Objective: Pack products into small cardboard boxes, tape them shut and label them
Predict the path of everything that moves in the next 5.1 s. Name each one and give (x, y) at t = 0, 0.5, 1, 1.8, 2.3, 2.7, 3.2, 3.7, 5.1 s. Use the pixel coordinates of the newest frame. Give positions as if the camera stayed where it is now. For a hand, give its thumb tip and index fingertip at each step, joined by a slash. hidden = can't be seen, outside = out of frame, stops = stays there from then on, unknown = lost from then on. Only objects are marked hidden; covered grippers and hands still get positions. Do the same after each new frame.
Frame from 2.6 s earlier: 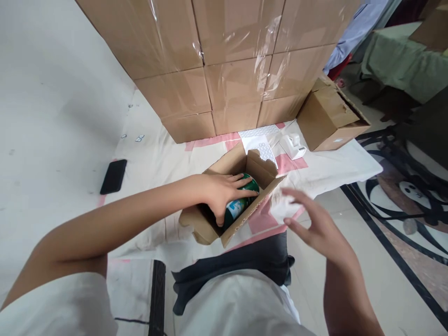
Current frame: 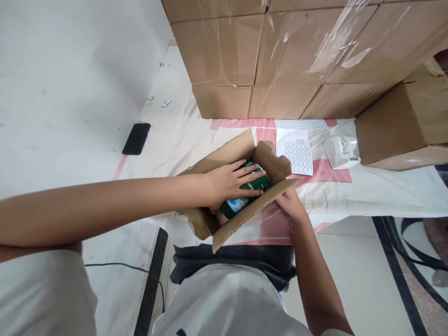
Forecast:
green bottle with blue label: (242, 191) (245, 190) (245, 190) (244, 191) (242, 194) (239, 196) (235, 199) (231, 202) (255, 173)
small long cardboard box: (234, 196) (235, 194) (234, 189) (230, 190) (226, 190) (227, 193) (225, 193) (221, 202) (248, 173)
left hand: (214, 205)/(260, 194) (215, 201)/(257, 195) (217, 204)/(265, 190) (225, 209)/(264, 193) (219, 207)/(261, 194) (222, 204)/(260, 189) (228, 212)/(256, 192) (211, 215)/(254, 198) (208, 210)/(204, 166)
right hand: (268, 188)/(265, 188) (267, 189)/(265, 188) (267, 188)/(265, 190) (265, 189)/(263, 189) (269, 205)/(264, 174) (274, 189)/(254, 154) (277, 189)/(261, 158) (280, 194)/(261, 161) (288, 197)/(291, 163)

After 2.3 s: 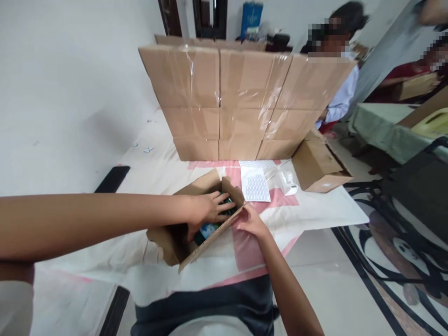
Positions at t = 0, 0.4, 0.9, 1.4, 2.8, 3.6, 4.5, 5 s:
green bottle with blue label: (214, 222) (211, 224) (207, 227) (203, 231) (219, 199) hidden hidden hidden
small long cardboard box: (199, 220) (200, 223) (198, 223) (193, 232) (215, 201) (216, 199) stops
left hand: (192, 238)/(231, 220) (195, 235)/(230, 216) (200, 242)/(226, 219) (184, 246)/(224, 224) (179, 235)/(178, 197) (189, 197)/(198, 192) (196, 201)/(202, 195) (196, 201)/(202, 195)
right hand: (235, 228)/(231, 202) (235, 211)/(221, 186) (239, 212)/(227, 189) (241, 215)/(227, 191) (245, 217)/(246, 191) (245, 200)/(240, 195) (304, 188)/(300, 186) (291, 179)/(296, 183)

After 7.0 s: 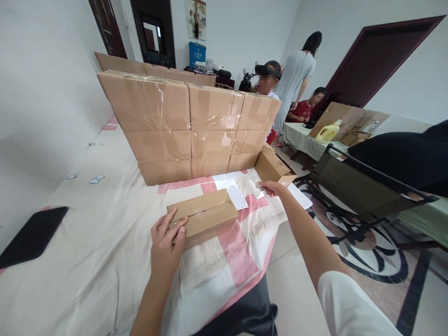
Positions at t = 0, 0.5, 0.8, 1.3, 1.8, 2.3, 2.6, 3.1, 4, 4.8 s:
strip of clear tape: hidden hidden hidden hidden hidden hidden hidden (259, 195) (237, 251) (234, 267)
left hand: (181, 228)/(186, 220) (181, 228)/(186, 219) (181, 228)/(186, 220) (181, 228)/(186, 220) (181, 228)/(186, 220) (181, 228)/(186, 219) (181, 228)/(186, 220) (180, 228)/(185, 220) (238, 256)/(238, 251) (238, 275)/(229, 265)
right hand: (255, 183)/(262, 189) (257, 183)/(258, 186) (258, 181)/(259, 184) (261, 183)/(260, 185) (263, 186)/(262, 190) (262, 187)/(265, 194) (261, 189)/(266, 195) (261, 188)/(262, 193) (239, 264)/(256, 264) (237, 277)/(250, 279)

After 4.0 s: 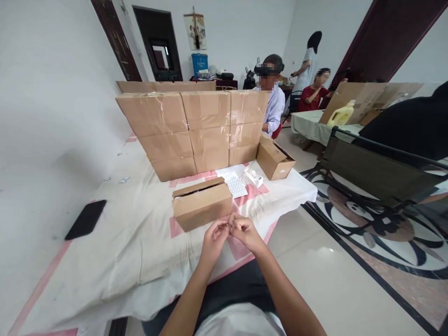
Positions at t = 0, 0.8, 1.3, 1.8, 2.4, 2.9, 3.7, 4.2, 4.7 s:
strip of clear tape: (228, 224) (226, 239) (210, 234) (201, 237) (195, 230) (185, 203) (196, 193) stops
left hand: (229, 227)/(232, 226) (226, 239)/(222, 234) (214, 234)/(215, 226) (207, 241)/(209, 245) (191, 230)/(196, 232) (180, 206)/(178, 210) (195, 191)/(194, 195) (198, 194)/(196, 196) (199, 196)/(197, 197)
right hand: (228, 231)/(245, 234) (223, 238)/(238, 244) (210, 238)/(226, 240) (205, 244)/(220, 247) (201, 230)/(206, 233) (204, 190)/(202, 181) (204, 192)/(201, 186) stops

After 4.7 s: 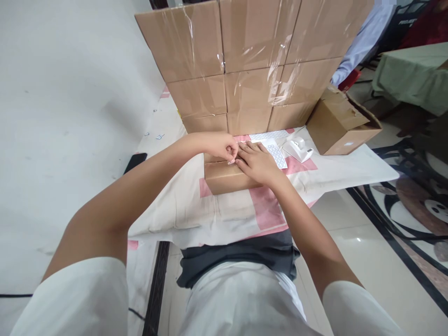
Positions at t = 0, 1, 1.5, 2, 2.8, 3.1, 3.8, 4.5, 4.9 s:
sheet of blue-bordered labels: (275, 154) (275, 154) (275, 154) (274, 156) (295, 162) (276, 169) (276, 175) (280, 171) (282, 168)
left hand: (232, 161)/(229, 163) (230, 164)/(230, 151) (225, 150)/(225, 155) (229, 181)/(229, 149) (262, 180)/(258, 169) (252, 172)/(248, 171) (277, 193)/(283, 191) (281, 188)/(285, 182) (276, 189)/(280, 187)
right hand: (237, 159)/(233, 154) (238, 159)/(235, 149) (278, 145)/(274, 142) (272, 160)/(282, 153) (299, 187)/(304, 176) (296, 194)/(286, 197) (283, 194)/(282, 198) (288, 187)/(285, 191) (283, 187)/(285, 193)

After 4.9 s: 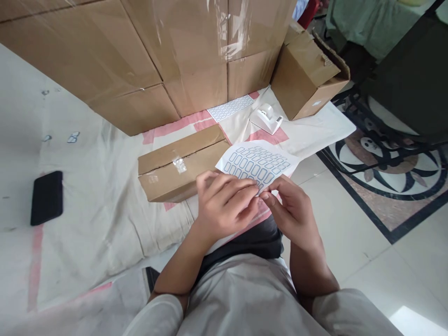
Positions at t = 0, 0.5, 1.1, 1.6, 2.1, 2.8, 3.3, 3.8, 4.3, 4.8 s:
sheet of blue-bordered labels: (255, 164) (255, 181) (260, 195) (277, 208) (279, 208) (277, 218) (274, 211) (253, 159) (245, 139) (233, 121)
small white label sticker: hidden hidden hidden hidden hidden (270, 229) (255, 218) (233, 207) (236, 211) (238, 214)
left hand: (252, 194)/(257, 194) (257, 203)/(263, 207) (262, 222)/(266, 224) (261, 221)/(267, 228) (273, 230)/(271, 229) (264, 225)/(265, 234) (244, 216)/(247, 225) (223, 207)/(226, 216) (219, 217)/(223, 220) (234, 212)/(235, 214)
right hand: (261, 193)/(264, 200) (263, 208)/(266, 211) (269, 221)/(269, 229) (272, 229)/(275, 235) (274, 227)/(277, 236) (279, 235)/(284, 244) (309, 211)/(305, 212) unknown

